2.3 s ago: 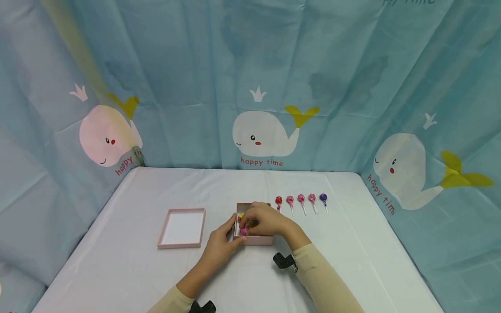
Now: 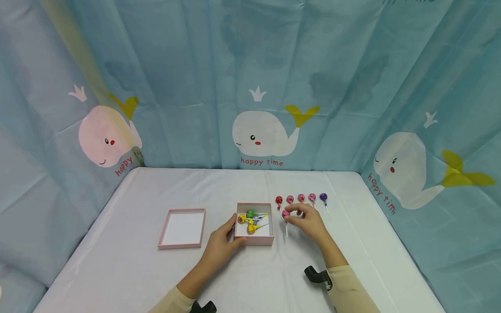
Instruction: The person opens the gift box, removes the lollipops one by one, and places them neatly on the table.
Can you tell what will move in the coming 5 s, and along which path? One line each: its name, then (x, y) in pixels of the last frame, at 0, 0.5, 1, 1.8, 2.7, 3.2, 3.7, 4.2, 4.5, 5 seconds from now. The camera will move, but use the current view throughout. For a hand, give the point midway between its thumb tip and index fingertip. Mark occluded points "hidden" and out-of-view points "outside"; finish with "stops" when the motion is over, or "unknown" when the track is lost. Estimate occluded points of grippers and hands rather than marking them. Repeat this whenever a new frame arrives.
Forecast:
pink lollipop: (286, 216) (283, 222) stops
right hand: (280, 216) (278, 222) (277, 223) (278, 222) (273, 207) (259, 211) (248, 222) (244, 230) stops

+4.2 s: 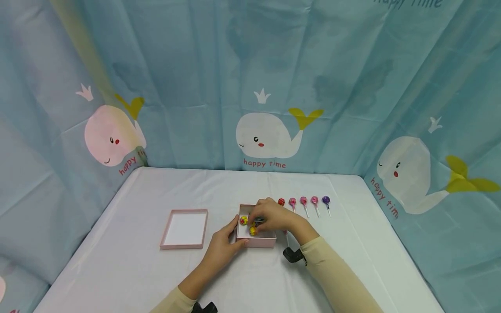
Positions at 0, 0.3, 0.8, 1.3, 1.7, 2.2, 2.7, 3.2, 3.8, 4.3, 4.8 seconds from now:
yellow lollipop: (254, 230) (254, 230) (254, 231) (253, 230) (251, 227) (252, 216) (260, 210) (275, 207) (289, 210) (295, 211) (299, 216)
right hand: (246, 231) (245, 233) (246, 234) (244, 234) (243, 230) (244, 218) (253, 211) (268, 207) (282, 210) (289, 213) (293, 217)

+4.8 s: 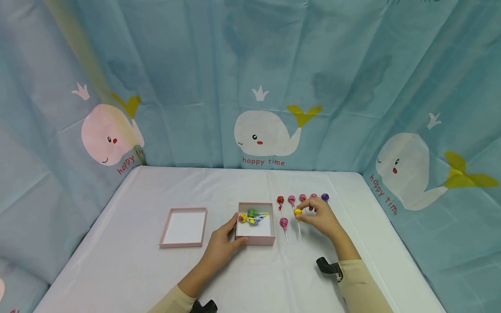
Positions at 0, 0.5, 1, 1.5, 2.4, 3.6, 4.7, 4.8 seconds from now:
right hand: (292, 215) (293, 219) (292, 222) (292, 221) (285, 209) (240, 213) (237, 224) (237, 225)

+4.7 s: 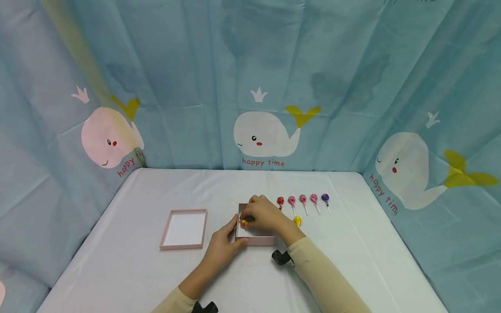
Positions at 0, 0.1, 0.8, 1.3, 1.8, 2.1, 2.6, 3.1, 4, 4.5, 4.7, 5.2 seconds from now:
yellow and red lollipop: (244, 223) (244, 223) (243, 216) (247, 211) (256, 208) (267, 206) (287, 204) (309, 205) (312, 217) (310, 220) stops
right hand: (237, 226) (237, 226) (235, 219) (239, 213) (250, 210) (260, 208) (280, 205) (302, 204) (307, 215) (305, 220) stops

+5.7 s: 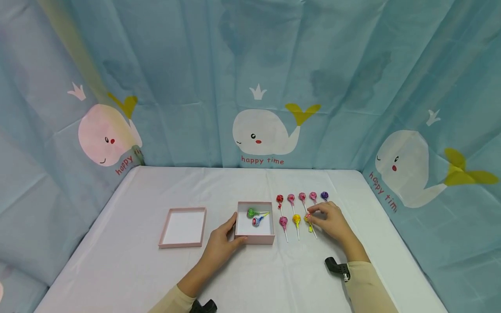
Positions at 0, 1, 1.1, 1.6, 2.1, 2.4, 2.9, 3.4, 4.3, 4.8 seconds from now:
blue lollipop: (257, 222) (257, 222) (257, 222) (257, 222) (257, 222) (256, 223) (256, 223) (256, 222) (253, 206) (258, 203)
right hand: (304, 216) (279, 205) (275, 206) (258, 211) (250, 218) (247, 224) (248, 224) (249, 225) (247, 210) (252, 205)

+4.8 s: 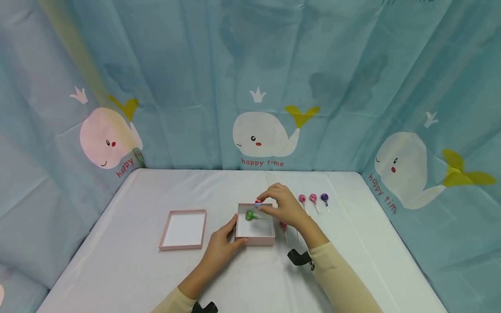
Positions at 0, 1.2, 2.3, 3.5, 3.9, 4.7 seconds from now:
blue lollipop: (258, 204) (301, 205) (324, 211) (321, 220) stops
right hand: (253, 206) (298, 206) (320, 211) (318, 219) stops

